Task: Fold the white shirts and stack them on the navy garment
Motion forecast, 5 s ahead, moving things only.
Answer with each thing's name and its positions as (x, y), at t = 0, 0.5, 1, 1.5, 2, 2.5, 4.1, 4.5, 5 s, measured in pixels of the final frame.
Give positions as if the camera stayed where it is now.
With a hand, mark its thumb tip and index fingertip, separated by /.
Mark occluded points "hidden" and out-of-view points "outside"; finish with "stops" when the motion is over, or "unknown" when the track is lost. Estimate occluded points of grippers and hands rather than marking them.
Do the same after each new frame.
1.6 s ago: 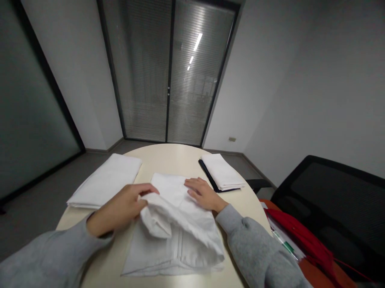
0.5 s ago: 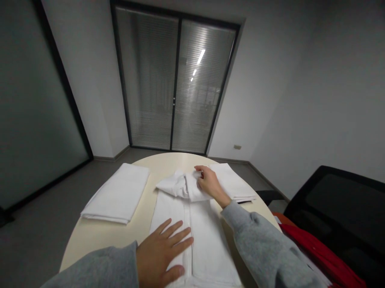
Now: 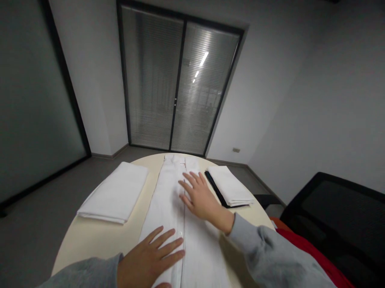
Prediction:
white button-up shirt: (179, 222) (179, 222) (177, 216) (179, 234) (176, 233) (176, 210) (178, 217) (181, 212) (180, 212)
left hand: outside/(186, 257) (177, 286)/(181, 265) (174, 272)/(171, 264) (137, 234)/(129, 242) unknown
right hand: (183, 195)/(179, 182) (180, 256)/(176, 228) (177, 262)/(184, 254) (231, 230)/(242, 241) (236, 227)/(231, 217) (174, 245)/(168, 230) (257, 170)/(261, 164) (232, 182)/(245, 171) (214, 194)/(215, 178)

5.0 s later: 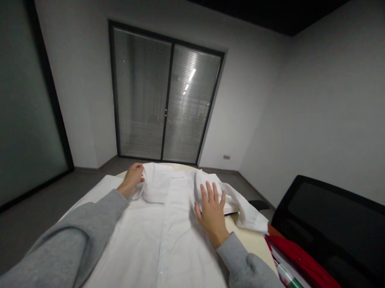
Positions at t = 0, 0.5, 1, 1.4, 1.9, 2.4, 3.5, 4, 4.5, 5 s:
white button-up shirt: (167, 226) (167, 222) (168, 219) (168, 213) (168, 213) (169, 211) (168, 208) (166, 210) stops
right hand: (201, 203)/(202, 187) (188, 213)/(188, 205) (189, 212)/(188, 205) (188, 211)/(189, 204) (187, 211)/(188, 203) (188, 211)/(188, 202) (181, 179)/(182, 177) (176, 170)/(180, 169) (180, 168)/(182, 169) (169, 173)/(165, 171)

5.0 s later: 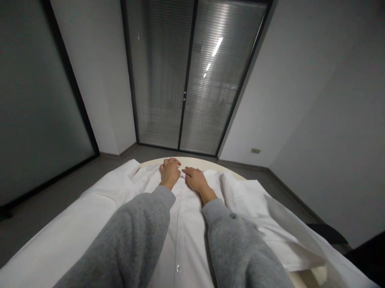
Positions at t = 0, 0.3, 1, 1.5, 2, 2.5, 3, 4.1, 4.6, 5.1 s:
white button-up shirt: (180, 228) (181, 229) (179, 228) (179, 228) (179, 228) (179, 228) (179, 228) (190, 242) (193, 275) (178, 247)
left hand: (177, 166)/(181, 164) (192, 168)/(191, 163) (191, 172)/(190, 167) (189, 174)/(189, 165) (191, 174)/(192, 168) (189, 170)/(193, 159) (188, 171)/(186, 166) (243, 217)/(237, 195) (230, 190)/(231, 194) (139, 279)/(142, 214)
right hand: (188, 173)/(182, 169) (183, 176)/(185, 170) (190, 174)/(191, 166) (194, 172)/(198, 167) (194, 171)/(198, 167) (194, 172)/(199, 166) (194, 172)/(198, 169) outside/(340, 264) outside/(290, 224) outside/(157, 270)

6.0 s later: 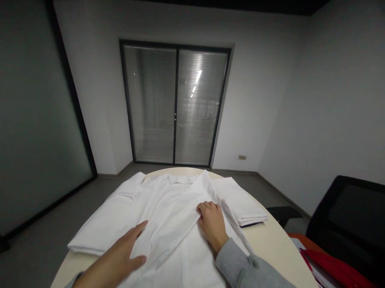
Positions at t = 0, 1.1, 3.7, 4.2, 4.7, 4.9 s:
white button-up shirt: (176, 232) (189, 222) (178, 233) (179, 233) (180, 233) (179, 236)
right hand: (204, 214)/(198, 211) (228, 206)/(223, 199) (236, 200)/(234, 197) (236, 201)/(234, 197) (236, 200)/(234, 196) (235, 193)/(237, 186)

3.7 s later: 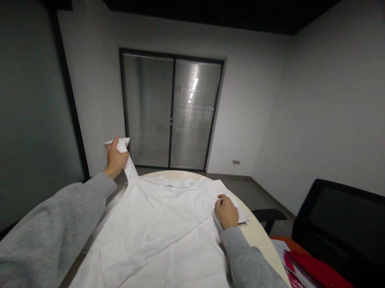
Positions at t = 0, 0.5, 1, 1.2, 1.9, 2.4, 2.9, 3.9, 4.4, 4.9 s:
white button-up shirt: (165, 234) (166, 233) (167, 233) (162, 235) (167, 235) (172, 242) (171, 246) (170, 245) (174, 234) (173, 236)
right hand: (221, 201)/(220, 198) (221, 201)/(220, 198) (220, 201)/(220, 197) (219, 193)/(222, 187) (214, 223)/(216, 210) (219, 232)/(218, 223) (219, 235)/(221, 230) (217, 222)/(218, 215) (219, 221)/(223, 219) (221, 224)/(221, 209)

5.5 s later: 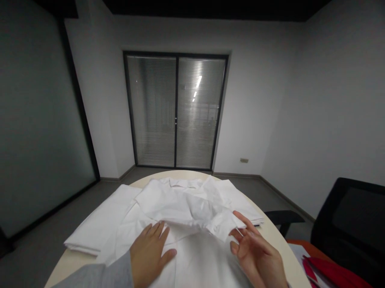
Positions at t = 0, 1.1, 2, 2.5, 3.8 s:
white button-up shirt: (179, 234) (181, 235) (175, 245) (176, 237) (178, 232)
left hand: (174, 250)/(170, 229) (173, 212)/(176, 203) (130, 222)/(131, 222) (163, 235)/(169, 215) (166, 241)/(171, 223)
right hand: (246, 228)/(237, 213) (239, 232)/(242, 230) (224, 244)/(231, 250) (226, 237)/(227, 240) (227, 237)/(226, 238)

